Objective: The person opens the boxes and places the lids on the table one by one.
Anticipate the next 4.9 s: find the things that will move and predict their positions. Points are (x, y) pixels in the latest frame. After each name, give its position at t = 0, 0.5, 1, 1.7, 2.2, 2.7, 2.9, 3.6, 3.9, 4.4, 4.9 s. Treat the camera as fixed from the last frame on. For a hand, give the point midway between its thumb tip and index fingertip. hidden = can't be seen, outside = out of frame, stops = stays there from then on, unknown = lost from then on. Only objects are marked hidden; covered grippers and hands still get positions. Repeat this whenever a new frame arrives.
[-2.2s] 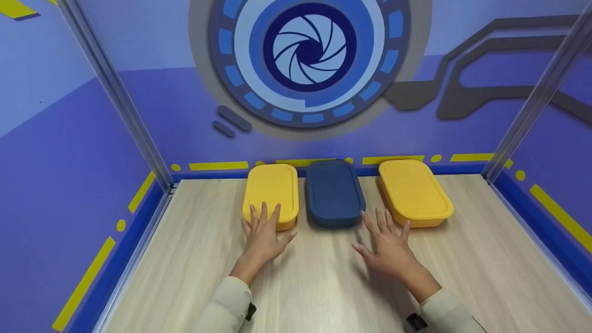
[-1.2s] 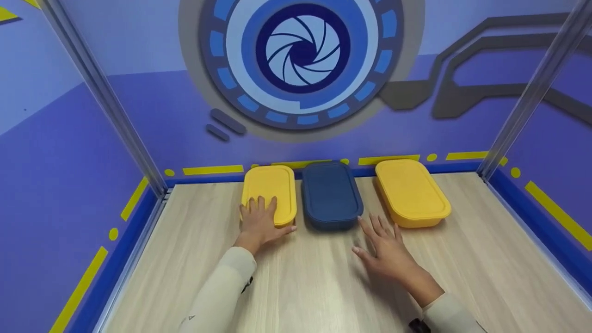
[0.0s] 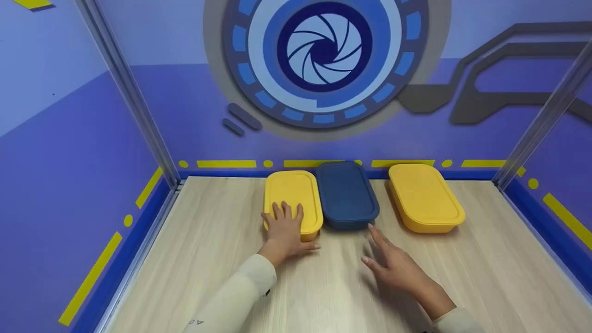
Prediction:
yellow plastic lid: (293, 201) (306, 210) stops
yellow plastic box base: (294, 209) (306, 217) stops
left hand: (313, 228) (328, 235) (328, 236) (329, 235) (329, 234) (331, 233) (331, 234) (331, 232) (331, 231) stops
right hand: (368, 243) (354, 248) (337, 251) (333, 236) (332, 238) (331, 240) (331, 240) (331, 239) (331, 240) (330, 239) (330, 233)

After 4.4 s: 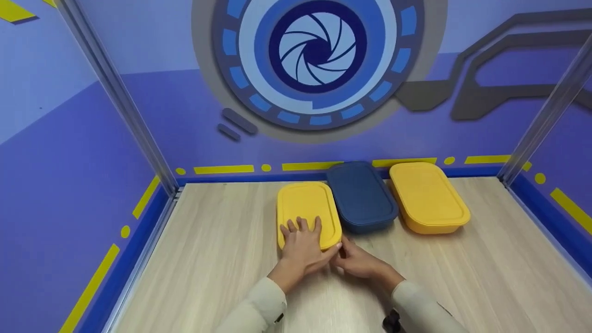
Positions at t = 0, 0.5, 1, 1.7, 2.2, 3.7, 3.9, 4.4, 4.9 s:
yellow plastic lid: (308, 215) (308, 214) (308, 215) (308, 214) (308, 214) (284, 211) (279, 209) (259, 203) (250, 207)
left hand: (332, 232) (332, 231) (332, 231) (332, 232) (332, 232) (306, 226) (292, 224) (261, 218) (241, 221)

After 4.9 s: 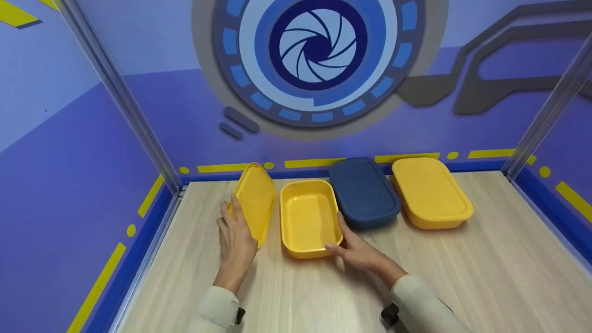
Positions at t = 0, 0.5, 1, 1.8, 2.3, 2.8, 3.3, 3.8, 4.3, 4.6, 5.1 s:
yellow plastic lid: (253, 204) (244, 210) (242, 216) (238, 222) (230, 216) (220, 209) (206, 207) stops
left hand: (244, 219) (239, 230) (233, 237) (233, 246) (227, 242) (218, 233) (198, 229) (193, 229) (193, 229) (197, 231) (202, 229)

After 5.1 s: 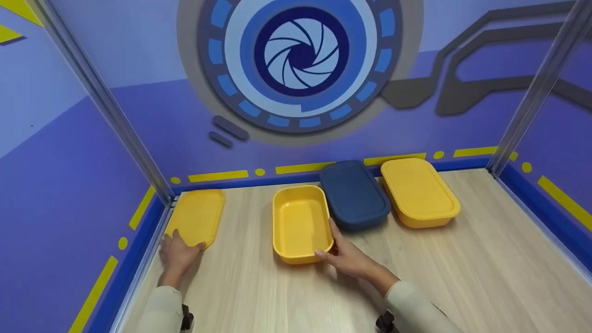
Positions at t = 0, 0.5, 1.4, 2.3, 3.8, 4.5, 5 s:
yellow plastic box base: (302, 224) (302, 224) (301, 224) (265, 224) (235, 213) stops
dark blue lidded box: (354, 194) (354, 194) (354, 194) (354, 194) (354, 194) (352, 195) (350, 205)
left hand: (195, 239) (266, 236) (295, 248) (253, 244) (225, 235) (258, 244) (274, 243)
right hand: (327, 236) (336, 239) (360, 243) (366, 242) (371, 220) (360, 209) (356, 224)

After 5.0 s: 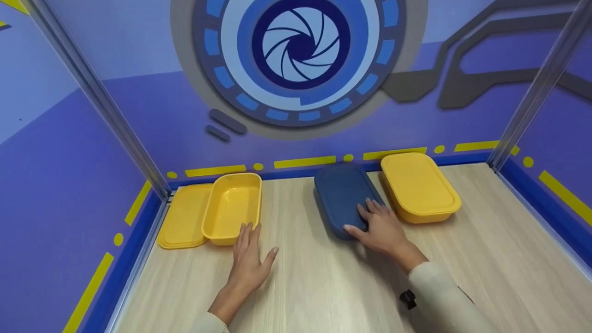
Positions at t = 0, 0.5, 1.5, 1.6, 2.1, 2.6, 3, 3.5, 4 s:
dark blue lidded box: (350, 201) (345, 218) (338, 227) (338, 226) stops
left hand: (273, 239) (306, 245) (353, 252) (355, 251) (358, 252) (360, 251) (366, 248) stops
right hand: (356, 220) (348, 241) (346, 251) (348, 251) (373, 244) (369, 249) stops

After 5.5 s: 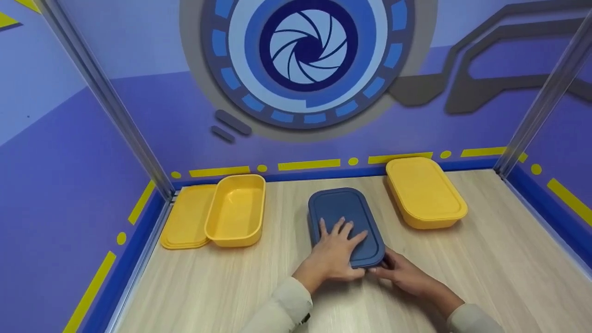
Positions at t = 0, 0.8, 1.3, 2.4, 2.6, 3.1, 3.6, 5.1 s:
dark blue lidded box: (345, 228) (345, 228) (347, 228) (347, 227) (346, 227) (358, 230) stops
right hand: (371, 255) (371, 254) (372, 255) (372, 254) (372, 254) (383, 257) stops

